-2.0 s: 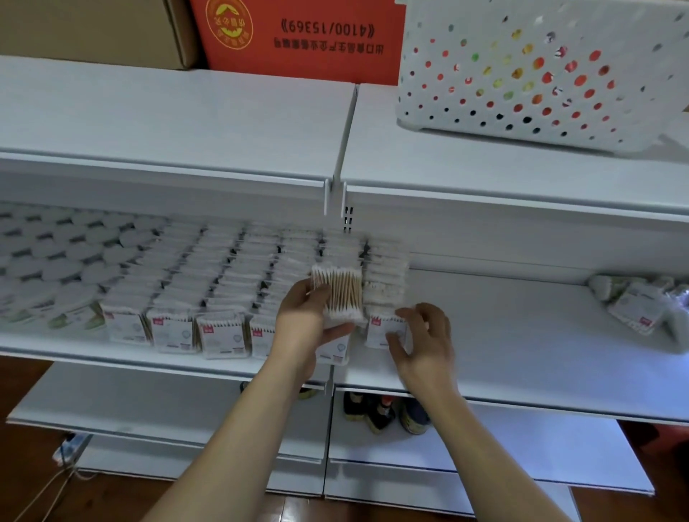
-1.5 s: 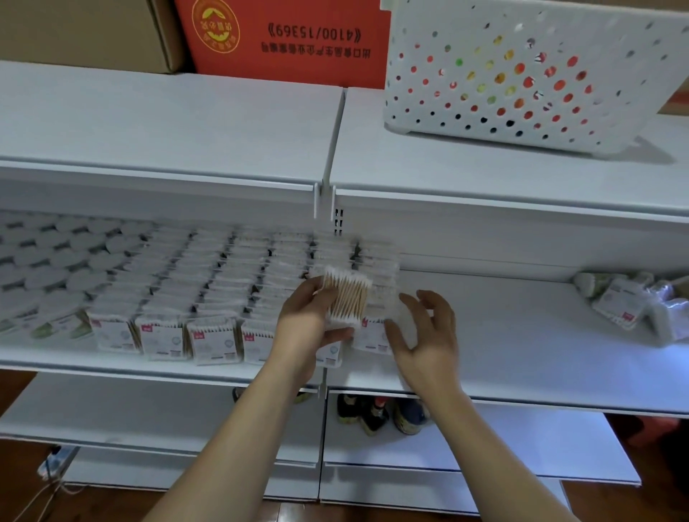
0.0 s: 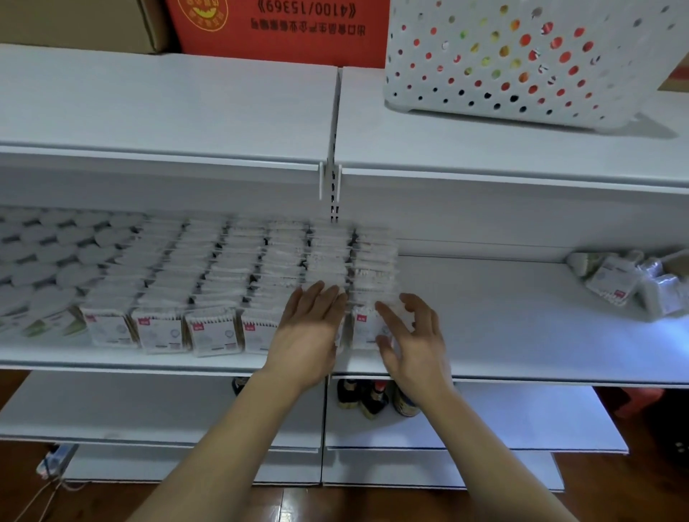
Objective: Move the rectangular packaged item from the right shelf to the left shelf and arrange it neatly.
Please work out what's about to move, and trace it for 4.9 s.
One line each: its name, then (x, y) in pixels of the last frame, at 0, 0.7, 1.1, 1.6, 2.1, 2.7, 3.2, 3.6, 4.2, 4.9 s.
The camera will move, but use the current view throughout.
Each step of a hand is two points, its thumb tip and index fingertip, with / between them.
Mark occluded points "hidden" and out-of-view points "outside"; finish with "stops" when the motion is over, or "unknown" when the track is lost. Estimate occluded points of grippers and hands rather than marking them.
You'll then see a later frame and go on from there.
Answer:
bunch of cotton swab packets: (614, 280) (614, 280) (614, 280) (614, 280) (657, 297) (685, 286) (673, 302) (672, 302) (687, 296) (653, 313)
left hand: (317, 350)/(335, 303) (462, 339)/(444, 301) (627, 336)/(606, 293) (626, 299)/(605, 275) (686, 288)/(673, 285) outside outside/(684, 288) outside/(679, 291) outside/(680, 286) outside/(663, 296)
right hand: (384, 337)/(383, 305) (504, 350)/(507, 327) (669, 342)/(676, 322) (623, 297)/(635, 272) outside outside outside outside outside outside

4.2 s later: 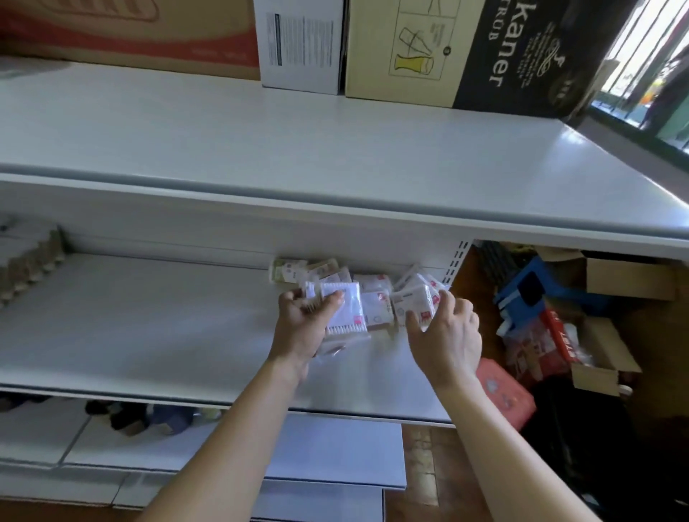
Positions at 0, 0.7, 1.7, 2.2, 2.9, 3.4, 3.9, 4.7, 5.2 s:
bunch of cotton swab packets: (339, 309) (251, 325) outside outside outside outside outside outside outside
white cotton swab packet: (415, 303) (283, 339) (42, 276) (76, 249) (23, 241) (23, 241) (23, 241) hidden hidden
white cotton swab packet: hidden hidden hidden hidden hidden (12, 246) (71, 260) (54, 249) hidden
left hand: (344, 294)/(318, 296) (247, 308)/(240, 304) outside outside outside outside outside outside outside
right hand: (414, 311)/(443, 294) (298, 321)/(307, 294) (77, 273)/(61, 263) (92, 250)/(98, 232) (46, 241)/(60, 240) (13, 263)/(21, 240) (77, 251)/(85, 236) (59, 234)/(79, 230) (10, 252)/outside

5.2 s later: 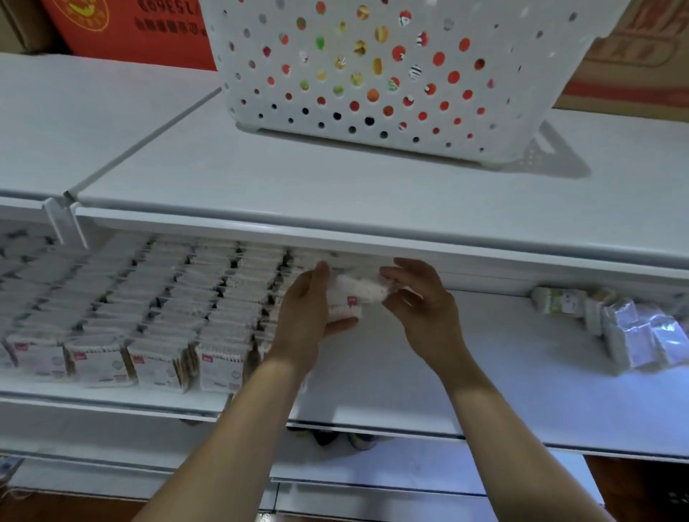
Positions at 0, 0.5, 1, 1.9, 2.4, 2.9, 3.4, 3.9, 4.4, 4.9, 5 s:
bunch of cotton swab packets: (342, 298) (336, 278) (308, 288) (353, 318) (364, 314) (354, 302) stops
white cotton swab packet: (366, 287) (374, 292) (353, 293) hidden hidden hidden hidden hidden hidden hidden hidden
bunch of cotton swab packets: hidden hidden hidden hidden hidden hidden (632, 337) (632, 337) (632, 337) (632, 337) (635, 321)
left hand: (325, 262)/(339, 274) (350, 283)/(345, 274) (292, 284)/(303, 283) (356, 304)/(352, 273) (356, 298)/(351, 252) (323, 311)/(325, 284) (336, 303)/(323, 287) (464, 327)/(442, 285) (627, 384)/(598, 337) outside/(677, 336) outside/(683, 336)
right hand: (385, 295)/(384, 275) (390, 288)/(388, 273) (366, 292)/(360, 278) (365, 311)/(366, 269) (369, 314)/(371, 267) (358, 307)/(362, 285) (360, 316)/(370, 278) (491, 339)/(499, 314) (681, 395)/outside outside outside

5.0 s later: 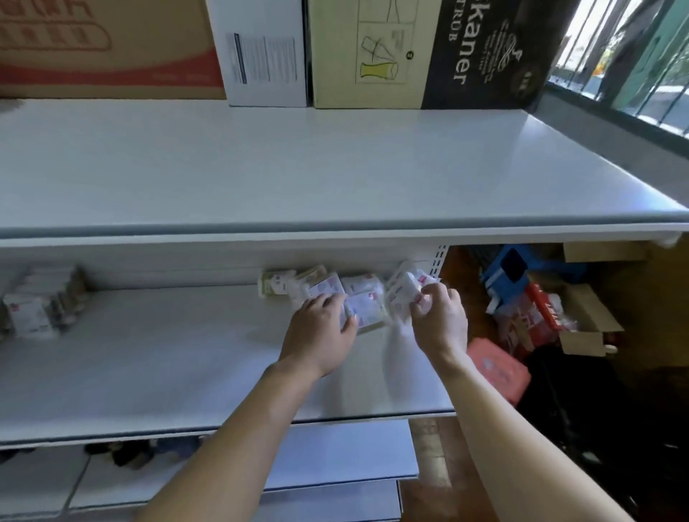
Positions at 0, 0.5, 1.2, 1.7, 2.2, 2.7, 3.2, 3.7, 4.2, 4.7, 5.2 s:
bunch of cotton swab packets: (329, 293) (357, 302) (294, 314) (231, 332) (194, 334) (225, 321) (110, 310) outside outside outside outside
white cotton swab packet: (407, 291) (409, 286) (334, 313) (289, 309) (201, 356) (240, 333) (159, 318) (34, 325) (25, 331) hidden hidden
left hand: (352, 313)/(343, 301) (351, 303)/(345, 310) (292, 308)/(280, 322) (221, 318)/(212, 322) (186, 335)/(176, 322) (222, 314)/(219, 310) (88, 314)/(84, 297) outside outside outside outside
right hand: (424, 298)/(425, 295) (412, 296)/(426, 277) (346, 316)/(343, 306) (288, 329)/(302, 294) (218, 336)/(219, 351) (236, 325)/(240, 303) (172, 323)/(168, 297) (45, 324)/(58, 299) (30, 326)/(56, 300) outside outside

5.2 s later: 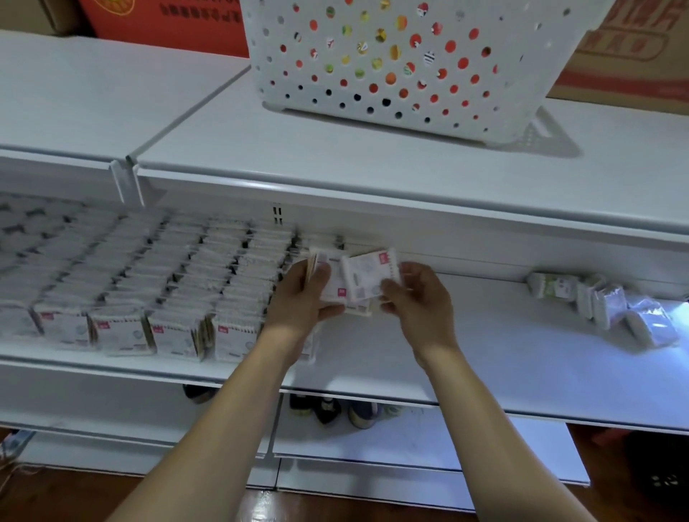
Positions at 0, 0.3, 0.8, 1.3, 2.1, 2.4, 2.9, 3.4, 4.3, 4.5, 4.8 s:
bunch of cotton swab packets: (328, 277) (305, 279) (319, 286) (352, 302) (353, 314) stops
white cotton swab packet: (371, 273) (356, 304) (351, 307) hidden hidden hidden hidden hidden hidden hidden hidden
bunch of cotton swab packets: (650, 322) (650, 322) (650, 322) (650, 322) (650, 322) (650, 322) (650, 322) (650, 327) (623, 317) (604, 311) (566, 322)
left hand: (326, 267)/(330, 265) (291, 265)/(287, 265) (308, 290)/(311, 263) (356, 291)/(351, 246) (338, 304)/(325, 266) (415, 312)/(403, 271) (613, 349)/(596, 308) (684, 337)/(645, 322) (642, 300)/(632, 303) (653, 312)/(631, 301) (600, 317)/(584, 304)
right hand: (387, 284)/(393, 273) (370, 300)/(361, 286) (367, 294)/(368, 270) (358, 308)/(362, 252) (362, 324)/(376, 290) (454, 335)/(470, 305) (654, 358)/(686, 336) (676, 355)/(688, 349) (675, 343)/(684, 331) (677, 327)/(663, 313) (597, 321)/(612, 313)

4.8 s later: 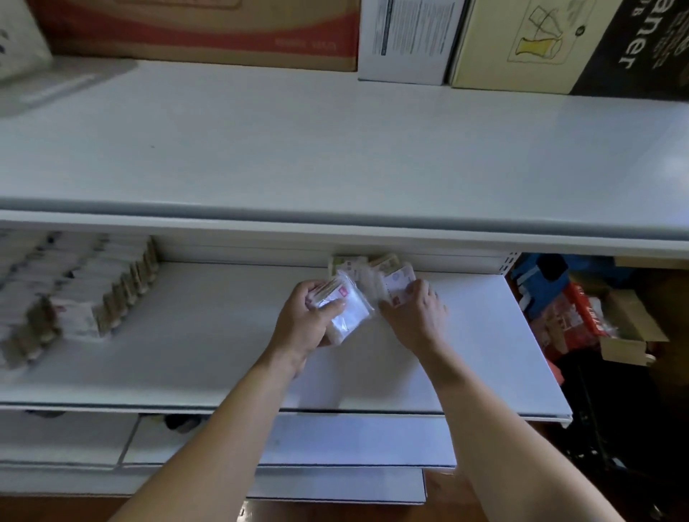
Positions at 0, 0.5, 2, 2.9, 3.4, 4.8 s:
bunch of cotton swab packets: (341, 307) (356, 289) (67, 355) outside outside outside
white cotton swab packet: (396, 282) (363, 306) (109, 354) (70, 334) hidden hidden
left hand: (343, 299)/(330, 286) (345, 262)/(351, 271) (26, 352)/(14, 329) outside outside outside
right hand: (383, 302)/(406, 292) (351, 325)/(369, 302) (124, 361)/(119, 342) (74, 338)/(99, 299) outside (38, 329)/(69, 305)

